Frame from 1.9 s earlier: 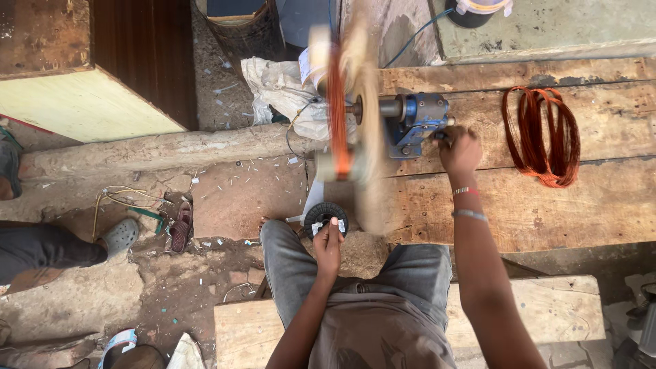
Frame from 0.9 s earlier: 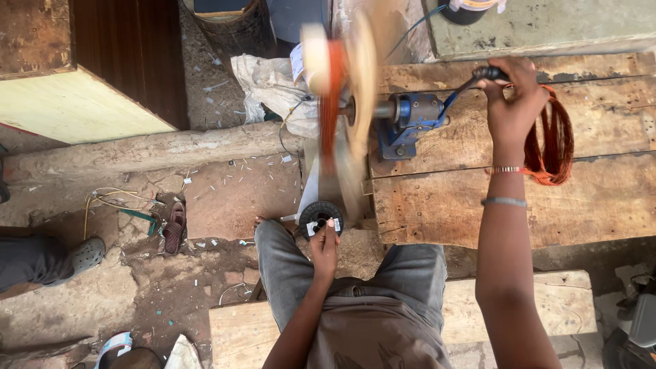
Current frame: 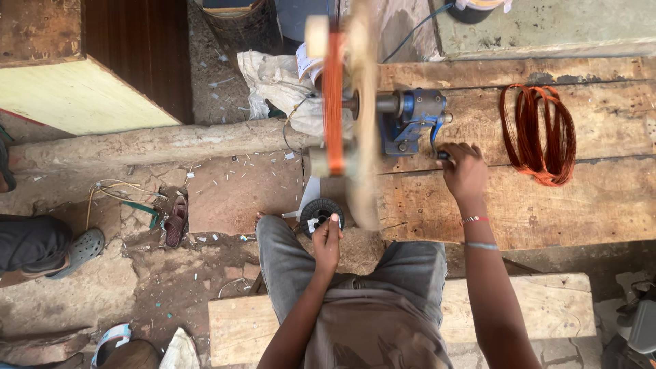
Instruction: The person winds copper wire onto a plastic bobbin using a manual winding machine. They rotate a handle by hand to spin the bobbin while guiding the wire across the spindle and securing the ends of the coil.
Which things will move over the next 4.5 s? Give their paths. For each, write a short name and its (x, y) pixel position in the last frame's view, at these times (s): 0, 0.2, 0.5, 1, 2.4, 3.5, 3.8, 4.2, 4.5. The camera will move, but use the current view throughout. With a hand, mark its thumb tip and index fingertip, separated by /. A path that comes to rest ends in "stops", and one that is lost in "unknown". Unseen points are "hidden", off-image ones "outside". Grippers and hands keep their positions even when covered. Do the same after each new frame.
blue crank handle with black grip: (442, 154) (458, 170) (488, 145) (481, 58) (493, 129) (440, 129) (444, 146) (451, 160) (451, 160)
wooden winding arm with two bobbins: (359, 108) (362, 119) (360, 92) (363, 103) (366, 116) (360, 107) (368, 122) (376, 126) (378, 117)
copper wire coil: (333, 103) (341, 119) (344, 87) (334, 99) (338, 115) (334, 100) (338, 116) stops
left hand: (334, 217)/(337, 237) (336, 218)/(339, 238) (337, 219)/(339, 238) (335, 217)/(339, 237) (327, 218)/(338, 236) (336, 204)/(336, 230) (335, 191)/(335, 208) (345, 159)/(335, 132) (360, 139)/(365, 122)
right hand: (444, 156)/(441, 148) (468, 168)/(460, 162) (505, 142)/(497, 135) (488, 64)/(485, 44) (498, 119)/(499, 114) (435, 135)/(440, 129) (438, 154)/(439, 138) (405, 153)/(400, 146) (427, 111)/(437, 120)

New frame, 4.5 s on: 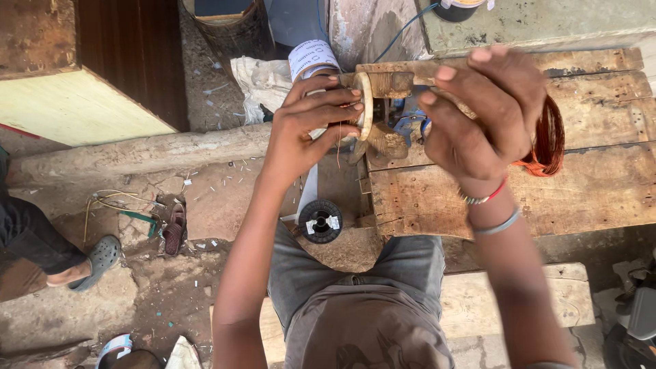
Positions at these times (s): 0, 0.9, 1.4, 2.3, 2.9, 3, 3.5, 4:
wooden winding arm with two bobbins: (371, 108) (367, 110) (367, 86) hidden hidden hidden (364, 104) (358, 115)
left hand: (355, 130)/(358, 113) (354, 131)/(356, 111) (342, 111)/(346, 94) (316, 114)/(322, 95) (314, 115)/(317, 96) (316, 114)/(316, 93) (324, 116)/(327, 109) (363, 184)/(350, 181)
right hand: (416, 92)/(425, 99) (400, 128)/(403, 143) (310, 177)/(308, 124) (342, 111)/(335, 112) (344, 110)/(344, 109) (346, 111)/(348, 108) (378, 190)/(391, 176) (465, 226)/(455, 232)

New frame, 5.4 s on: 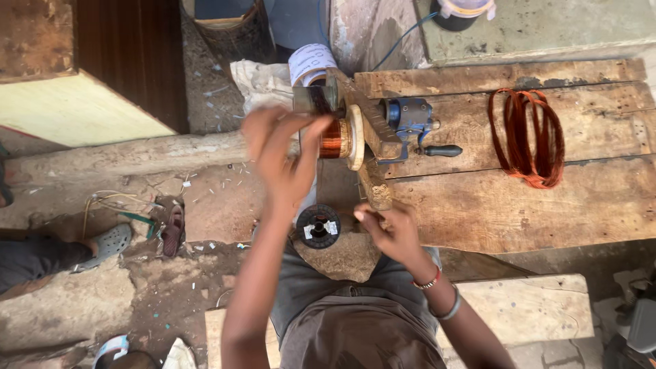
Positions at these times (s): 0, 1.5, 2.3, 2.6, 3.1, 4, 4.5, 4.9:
wooden winding arm with two bobbins: (361, 131) (358, 104) stops
copper wire coil: (327, 128) (285, 125) (355, 285) (349, 276) (359, 268) (357, 270) (356, 253) (351, 248)
left hand: (327, 124)/(314, 126) (246, 23)/(259, 51) (345, 243)/(345, 244) (337, 247)/(342, 242) (357, 231)/(357, 233) (342, 235)/(356, 236) (345, 236)/(355, 235) (339, 221)/(339, 215)
right hand: (359, 212)/(358, 208) (307, 162)/(297, 159) (361, 247)/(361, 241) (363, 259)/(352, 250) (366, 222)/(370, 229) (365, 234)/(367, 222) (364, 230)/(358, 241) (364, 243)/(362, 235)

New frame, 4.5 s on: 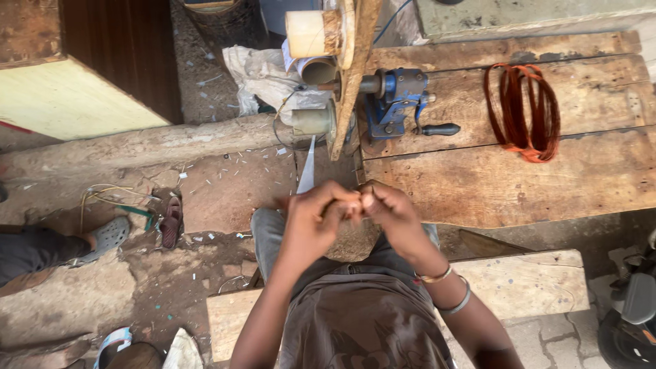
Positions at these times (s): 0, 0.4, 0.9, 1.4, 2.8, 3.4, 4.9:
blue crank handle with black grip: (436, 129) (436, 129) (436, 129) (436, 129) (428, 130) (454, 110) (424, 102)
wooden winding arm with two bobbins: (351, 74) (351, 74) (351, 74) (351, 74) (355, 101) (343, 77) (341, 85)
copper wire coil: (354, 205) (350, 198) (380, 191) (506, 99) (498, 94) stops
left hand: (342, 203)/(352, 201) (335, 188)/(335, 182) (310, 173)/(314, 144) (321, 186)/(317, 163) (327, 212)/(336, 229) (320, 211)/(330, 227) (322, 213)/(330, 229)
right hand: (361, 197)/(355, 209) (361, 210)/(359, 203) (453, 218)/(446, 212) (489, 152)/(492, 142) (427, 127)/(435, 143) (471, 72)/(471, 101) (419, 112)/(417, 76)

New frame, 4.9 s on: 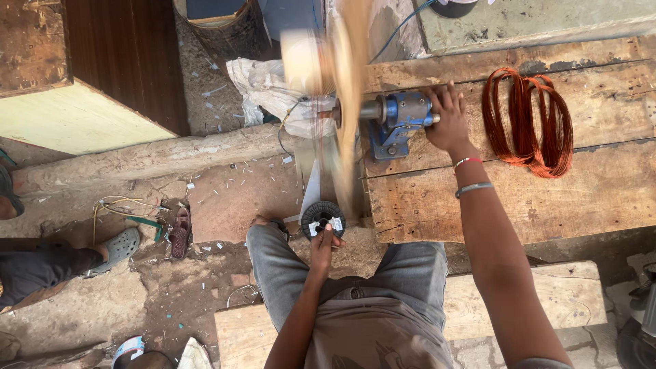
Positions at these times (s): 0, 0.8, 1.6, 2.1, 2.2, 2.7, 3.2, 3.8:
blue crank handle with black grip: (433, 118) (448, 169) (468, 69) (429, 86) (432, 106) (430, 161) (471, 149) (456, 63)
wooden winding arm with two bobbins: (344, 103) (345, 123) (346, 111) (355, 120) (345, 124) (351, 122) (340, 131) (348, 118)
copper wire coil: (319, 108) (320, 111) (322, 111) (333, 121) (333, 125) (330, 114) (335, 114) (321, 118)
right hand: (427, 124)/(425, 88) (454, 165)/(452, 165) (476, 71)/(470, 49) (442, 100)/(432, 67) (436, 114)/(428, 83) (435, 167)/(433, 155) (480, 147)/(475, 138) (463, 63)/(456, 50)

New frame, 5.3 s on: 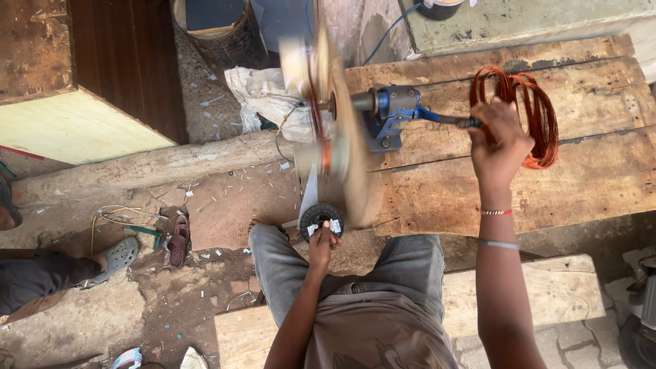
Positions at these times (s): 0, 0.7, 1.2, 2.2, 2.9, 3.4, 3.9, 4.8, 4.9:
blue crank handle with black grip: (463, 122) (433, 61) (422, 125) (466, 90) (423, 88) (426, 152) (462, 136) (424, 79) (428, 103)
wooden winding arm with two bobbins: (343, 118) (342, 107) (340, 107) (339, 104) (346, 111) (346, 126) (336, 109) (345, 125) (338, 119)
copper wire coil: (321, 118) (317, 108) (316, 109) (316, 103) (319, 113) (324, 127) (328, 108) (331, 125) (329, 117)
right hand: (477, 117)/(474, 107) (434, 68)/(433, 53) (422, 125)/(425, 123) (472, 79)/(472, 73) (425, 91)/(422, 77) (430, 157)/(429, 149) (473, 137)/(468, 126) (429, 85)/(424, 71) (427, 99)/(421, 86)

